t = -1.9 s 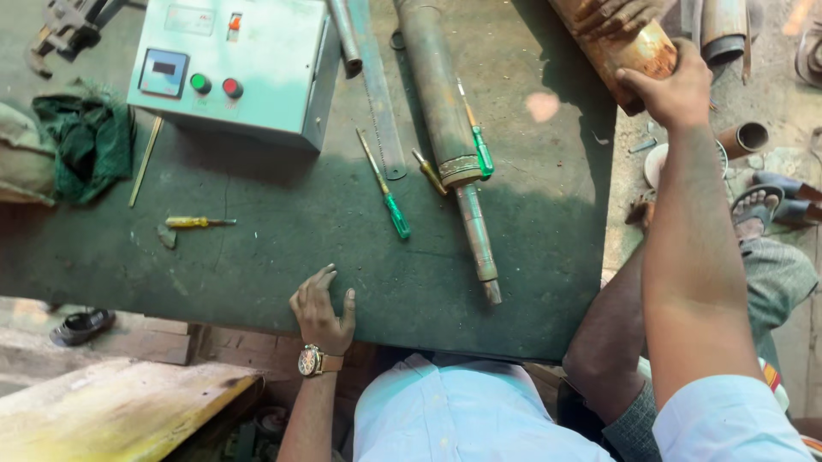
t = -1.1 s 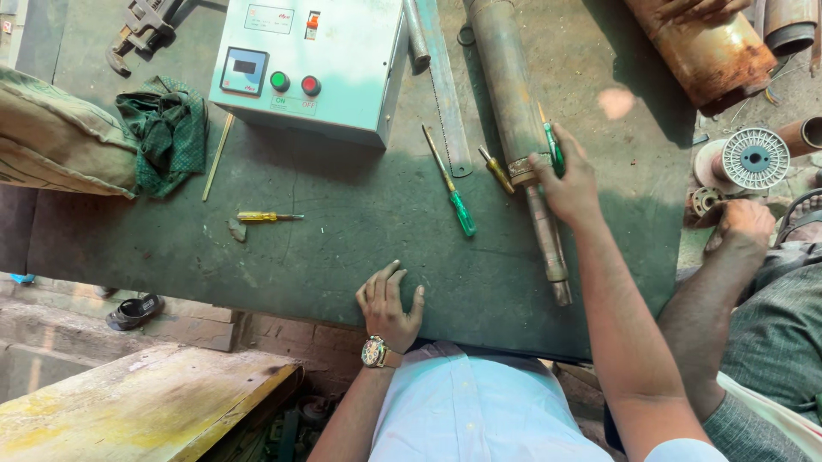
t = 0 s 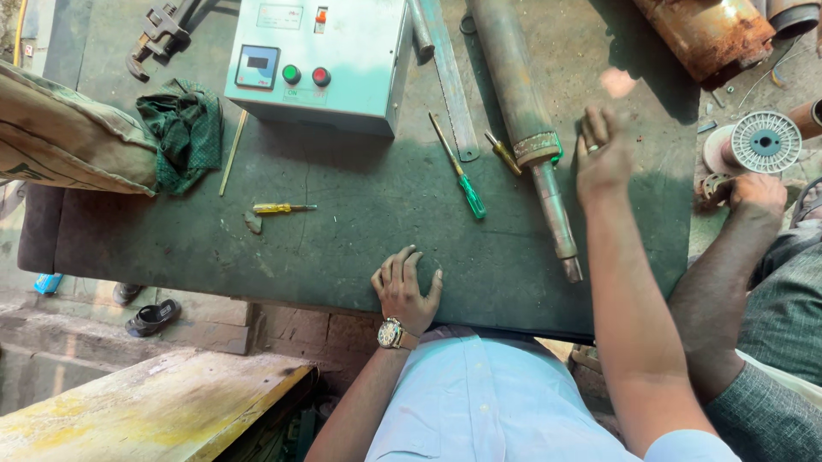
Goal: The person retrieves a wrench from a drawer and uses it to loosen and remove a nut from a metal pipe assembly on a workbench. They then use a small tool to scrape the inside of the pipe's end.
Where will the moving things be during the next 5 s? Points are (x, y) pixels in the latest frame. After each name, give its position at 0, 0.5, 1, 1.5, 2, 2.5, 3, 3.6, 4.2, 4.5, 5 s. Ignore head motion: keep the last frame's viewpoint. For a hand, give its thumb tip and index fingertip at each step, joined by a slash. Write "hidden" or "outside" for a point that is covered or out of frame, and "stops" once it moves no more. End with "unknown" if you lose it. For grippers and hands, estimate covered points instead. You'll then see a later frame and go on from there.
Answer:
green metal tool drawer: hidden hidden hidden (492, 317) (499, 343) (496, 363) (495, 359) (502, 354) (503, 371) (502, 372) (499, 356)
left hand: (438, 273)/(419, 253) (423, 283)/(431, 276) (433, 348)/(435, 328) (438, 335)/(434, 313) (434, 377)/(435, 375) (438, 428)/(434, 420) (441, 410)/(440, 407) (441, 406)/(442, 405) (444, 434)/(445, 436) (436, 432)/(438, 431) (452, 397)/(461, 388)
right hand: (627, 113)/(604, 105) (557, 181)/(537, 167) (503, 329)/(496, 299) (494, 328)/(512, 321) (499, 393)/(505, 381) (509, 440)/(514, 430) (510, 449)/(516, 416) (520, 430)/(518, 413) (519, 461)/(510, 442) (519, 458)/(510, 444) (524, 397)/(513, 380)

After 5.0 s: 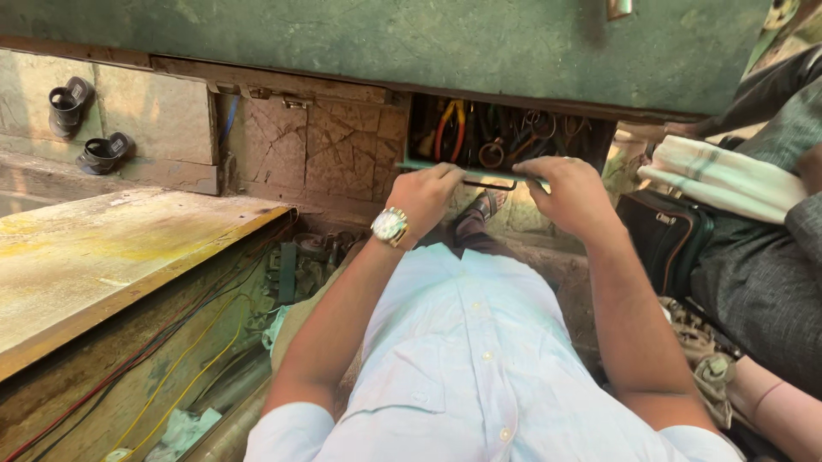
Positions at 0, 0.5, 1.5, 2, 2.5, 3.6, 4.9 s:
left hand: (449, 189)/(460, 179) (415, 189)/(410, 138) outside outside outside outside (167, 46)/(176, 42)
right hand: (531, 185)/(521, 169) (363, 138)/(338, 140) outside outside outside outside (70, 40)/outside

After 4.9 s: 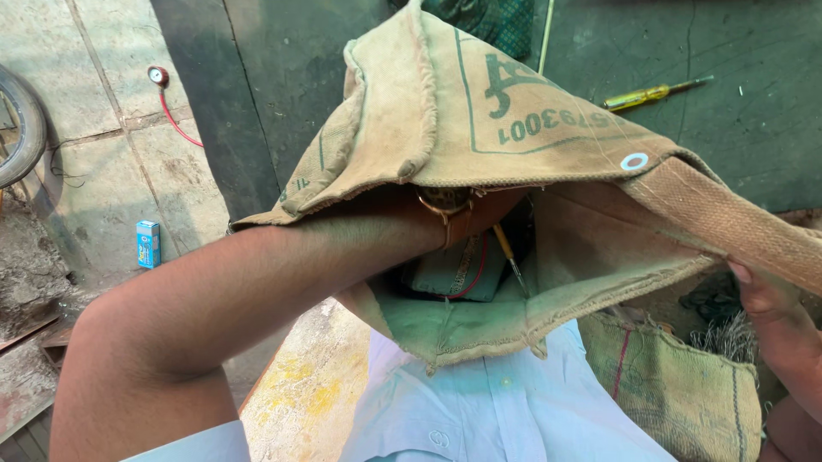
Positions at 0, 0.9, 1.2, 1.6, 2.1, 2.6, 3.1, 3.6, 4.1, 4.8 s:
tan printed canvas bag: (475, 193) (471, 190) (468, 191) (472, 189) (456, 180) (446, 178) (463, 206) (473, 240) (473, 240) (436, 154)
silver open-ended wrench: hidden hidden hidden hidden hidden hidden (481, 232) outside (517, 447) (634, 192)
long ring spanner: hidden hidden hidden hidden hidden hidden (492, 236) (451, 426) (517, 443) (646, 187)
left hand: (506, 194)/(499, 183) (461, 160)/(453, 154) (449, 153)/(442, 148) (454, 148)/(445, 144) (461, 125)/(452, 123) (492, 122)/(481, 119) (422, 212)/(445, 178) outside/(451, 431) outside (374, 285)/(294, 207)
right hand: (696, 289)/(764, 217) (694, 289)/(768, 222) (695, 272)/(783, 195) (678, 259)/(811, 192) (671, 215)/(765, 145) (672, 226)/(730, 148) (676, 268)/(703, 230) outside/(452, 444) outside/(516, 439) (589, 199)/(591, 173)

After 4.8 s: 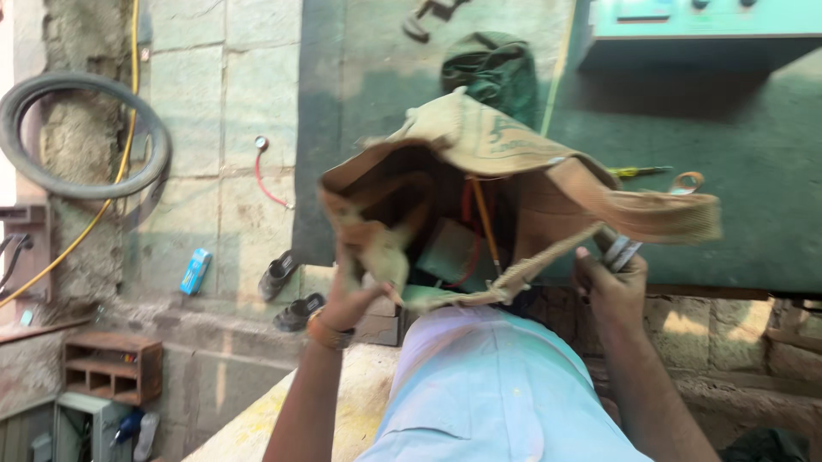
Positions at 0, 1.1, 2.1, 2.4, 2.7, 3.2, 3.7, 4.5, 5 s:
tan printed canvas bag: (462, 205) (453, 198) (549, 195) stops
silver open-ended wrench: (619, 254) outside outside outside outside outside stops
long ring spanner: (629, 252) outside outside outside outside outside outside outside outside
left hand: (392, 286)/(347, 218) (395, 246)/(382, 196) outside outside outside outside outside outside outside
right hand: (582, 256)/(584, 236) (817, 241)/outside outside outside outside outside outside outside outside

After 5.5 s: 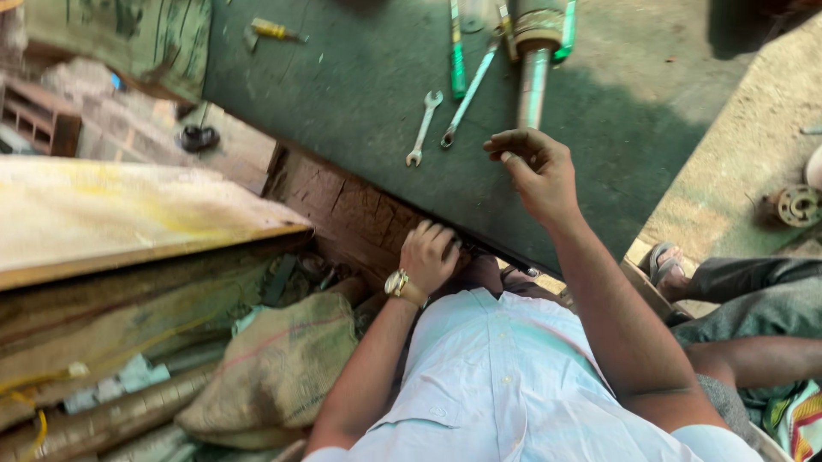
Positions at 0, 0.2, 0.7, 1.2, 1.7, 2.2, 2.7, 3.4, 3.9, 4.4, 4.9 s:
green metal tool drawer: (495, 259) (468, 239) (478, 215) (466, 239) (446, 284) (454, 290) (446, 283) (447, 269) stops
red and yellow handled pliers: hidden hidden hidden (391, 280) (391, 280) (391, 280) (391, 280) (383, 312) (404, 289) (412, 300) (404, 310)
left hand: (456, 246)/(451, 237) (454, 251)/(453, 228) (418, 228)/(415, 212) (383, 275)/(394, 257) (345, 319)/(359, 314) (383, 292)/(379, 262) (422, 272)/(394, 241) (446, 299)/(424, 269) (434, 287)/(386, 260) (449, 303)/(418, 281) (456, 329)/(421, 297)
right hand: (508, 155)/(497, 139) (488, 184)/(475, 172) (476, 280)/(499, 252) (480, 313)/(477, 299) (452, 379)/(448, 366) (445, 367)/(441, 354) (485, 363)/(478, 348) (417, 269)/(412, 264) (407, 261)/(401, 246) (419, 277)/(425, 270) (430, 279)/(424, 270)

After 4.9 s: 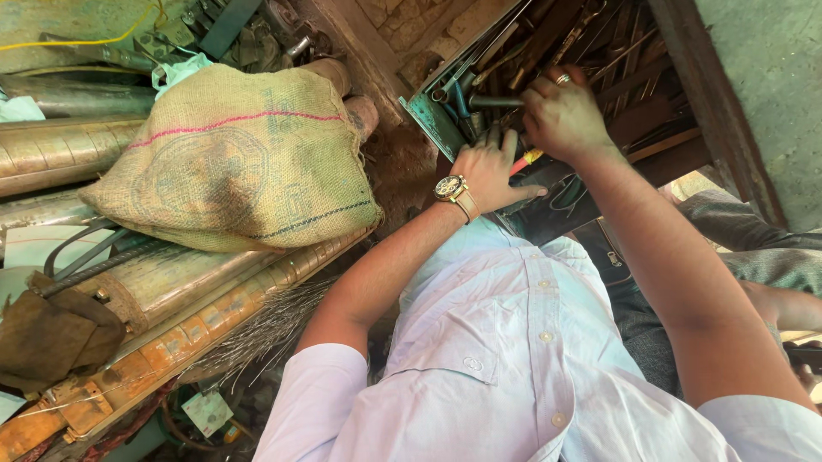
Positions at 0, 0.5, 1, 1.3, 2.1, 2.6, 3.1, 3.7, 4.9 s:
left hand: (544, 194)/(507, 136) (544, 195)/(511, 143) (494, 101)/(476, 53) (487, 104)/(461, 55) (496, 138)/(494, 113) (503, 146)/(497, 143) (512, 157)/(500, 150) (502, 156)/(493, 147) (497, 140)/(495, 112)
right hand: (529, 115)/(526, 99) (521, 108)/(515, 103) (529, 135)/(515, 127) (523, 135)/(512, 127) (526, 100)/(511, 93) (469, 75)/(462, 46) (450, 79)/(441, 54) (444, 62)/(454, 49) (527, 88)/(526, 52)

